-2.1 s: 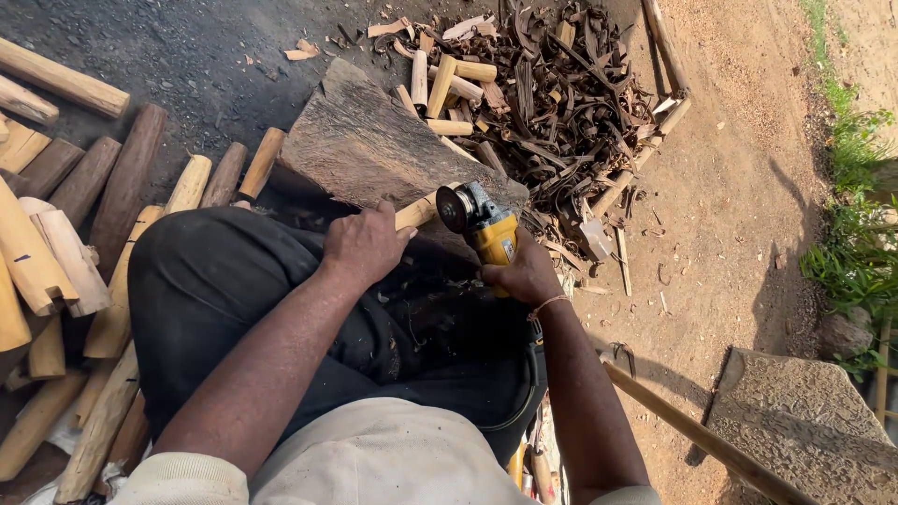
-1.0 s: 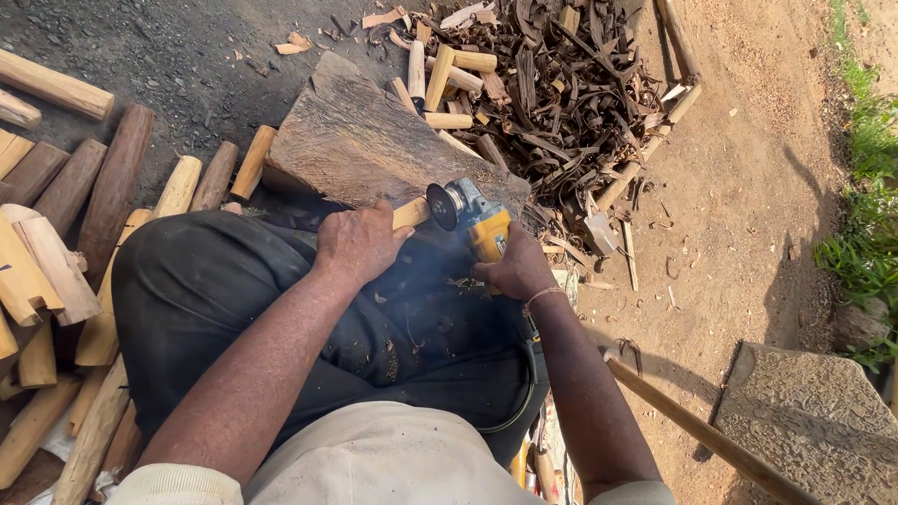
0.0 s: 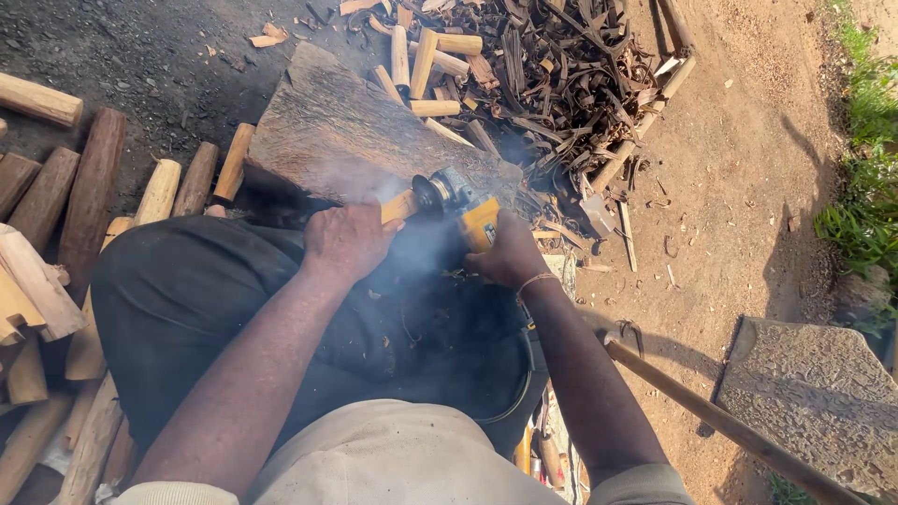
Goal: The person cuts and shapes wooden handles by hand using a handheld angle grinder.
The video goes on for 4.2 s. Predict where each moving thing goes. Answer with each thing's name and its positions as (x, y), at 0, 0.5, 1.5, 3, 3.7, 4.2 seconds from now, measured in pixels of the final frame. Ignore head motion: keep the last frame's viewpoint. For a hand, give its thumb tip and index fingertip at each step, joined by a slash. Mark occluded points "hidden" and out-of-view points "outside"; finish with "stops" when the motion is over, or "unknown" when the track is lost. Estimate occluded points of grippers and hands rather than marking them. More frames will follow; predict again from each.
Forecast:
left hand: (400, 226)/(367, 219) (386, 230)/(370, 208) (368, 228)/(363, 217) (369, 231)/(361, 215) (362, 221)/(355, 210) (363, 224)/(355, 212)

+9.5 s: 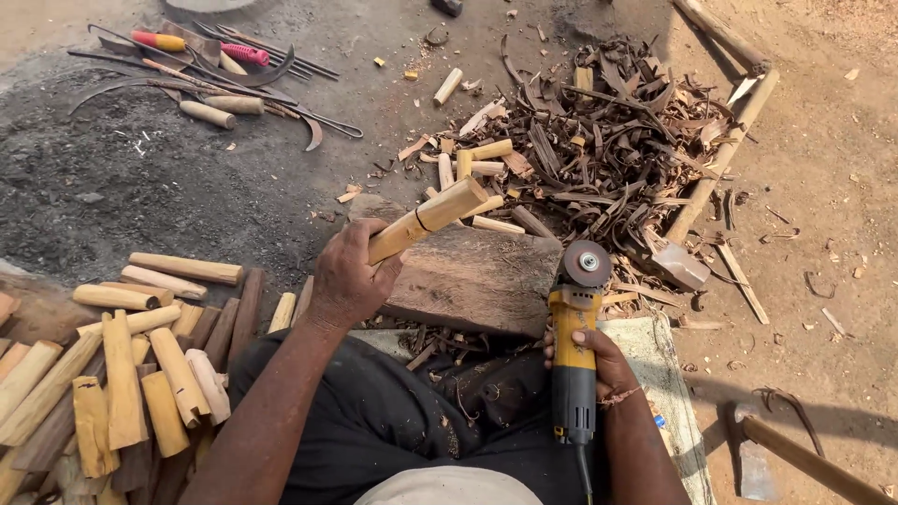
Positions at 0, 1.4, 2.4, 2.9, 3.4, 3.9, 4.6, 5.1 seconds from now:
yellow angle grinder: (575, 334) (490, 286) (409, 254) (410, 260) (432, 273) (412, 258) stops
light wooden handle piece: (417, 224) (341, 251) (348, 259) (346, 257) (349, 248) (338, 248) (341, 252) (345, 255)
left hand: (400, 255)/(382, 227) (338, 271)/(317, 258) (349, 275)/(328, 264) (347, 275)/(326, 263) (344, 268)/(323, 251) (336, 266)/(323, 256) (340, 269)/(327, 264) (345, 270)/(332, 264)
right hand: (574, 335)/(552, 322) (477, 310)/(489, 275) (402, 281)/(423, 245) (405, 286)/(429, 248) (426, 298)/(444, 269) (407, 284)/(425, 252) (401, 279)/(426, 238) (409, 283)/(432, 247)

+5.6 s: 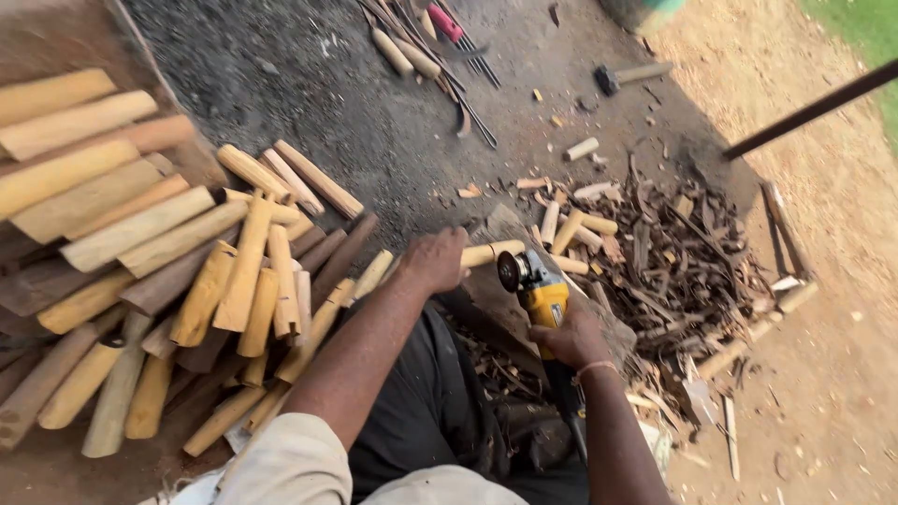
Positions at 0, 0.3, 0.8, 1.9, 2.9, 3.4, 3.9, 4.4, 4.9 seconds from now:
yellow angle grinder: (546, 309) (539, 300) (527, 285) (524, 279) (522, 275) (520, 279) (520, 297) (629, 402) (646, 418)
light wooden handle piece: (480, 254) (469, 243) (461, 244) (460, 246) (458, 244) (456, 242) (462, 234) (502, 230) (542, 236)
left hand: (466, 274)/(453, 241) (461, 254)/(442, 243) (461, 256)/(442, 248) (459, 260)/(439, 241) (454, 256)/(437, 249) (455, 251)/(437, 247) (449, 242)/(432, 245) (493, 243)/(467, 230) (528, 245)/(518, 236)
right hand: (529, 334)/(553, 302) (526, 325)/(546, 298) (514, 309)/(541, 280) (512, 306)/(542, 273) (506, 301)/(537, 272) (506, 304)/(536, 275) (506, 320)/(535, 296) (632, 405)/(605, 375) (656, 435)/(624, 397)

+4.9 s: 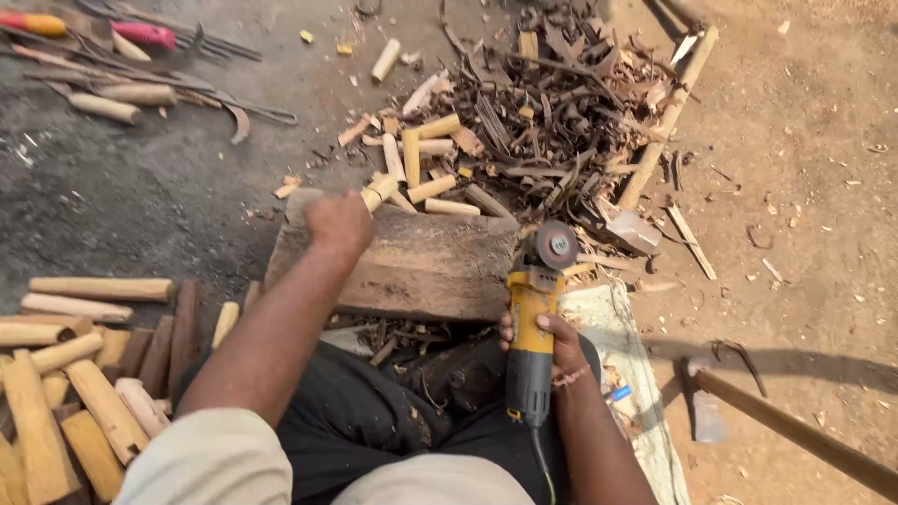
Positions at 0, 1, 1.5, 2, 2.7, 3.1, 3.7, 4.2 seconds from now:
yellow angle grinder: (535, 316) (531, 312) (525, 310) (521, 311) (427, 227) (255, 207) (165, 216) (196, 214)
light wooden handle piece: (370, 196) (387, 224) (387, 254) (389, 255) (407, 263) (417, 268) (583, 30) (638, 22)
left hand: (360, 214)/(351, 210) (377, 254)/(378, 240) (368, 279)/(400, 276) (391, 282)/(364, 265) (447, 287)/(441, 236) (277, 244)/(298, 210) (175, 235)/(211, 202) (200, 235)/(237, 202)
right hand: (544, 329)/(513, 306) (534, 318)/(504, 297) (526, 315)/(499, 296) (522, 315)/(496, 294) (422, 231)/(419, 218) (395, 274)/(439, 226) (554, 45)/outside (611, 79)/(639, 31)

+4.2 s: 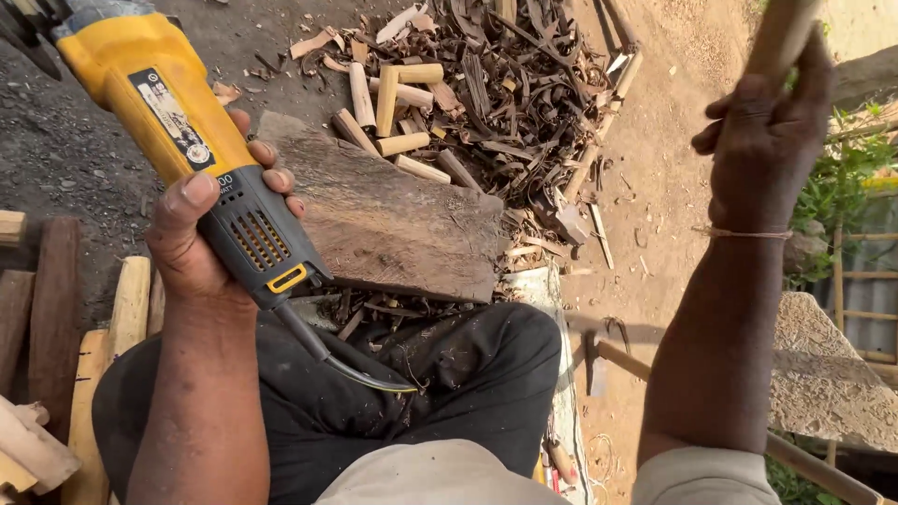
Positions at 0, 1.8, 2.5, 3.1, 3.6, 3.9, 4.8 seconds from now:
yellow angle grinder: (175, 137) (209, 162) (213, 167) (385, 196) (426, 208) stops
light wooden handle piece: (776, 49) (513, 223) (527, 215) (511, 177) (485, 134) (479, 131) (476, 131)
left hand: (203, 182)/(233, 123) (234, 208)/(259, 146) (242, 213)/(268, 151) (415, 254)/(398, 219) (436, 270)/(438, 232) stops
right hand: (727, 97)/(762, 55) (544, 211)/(556, 205) (512, 237)/(519, 206) (514, 208)/(523, 176) (476, 159)/(489, 121) stops

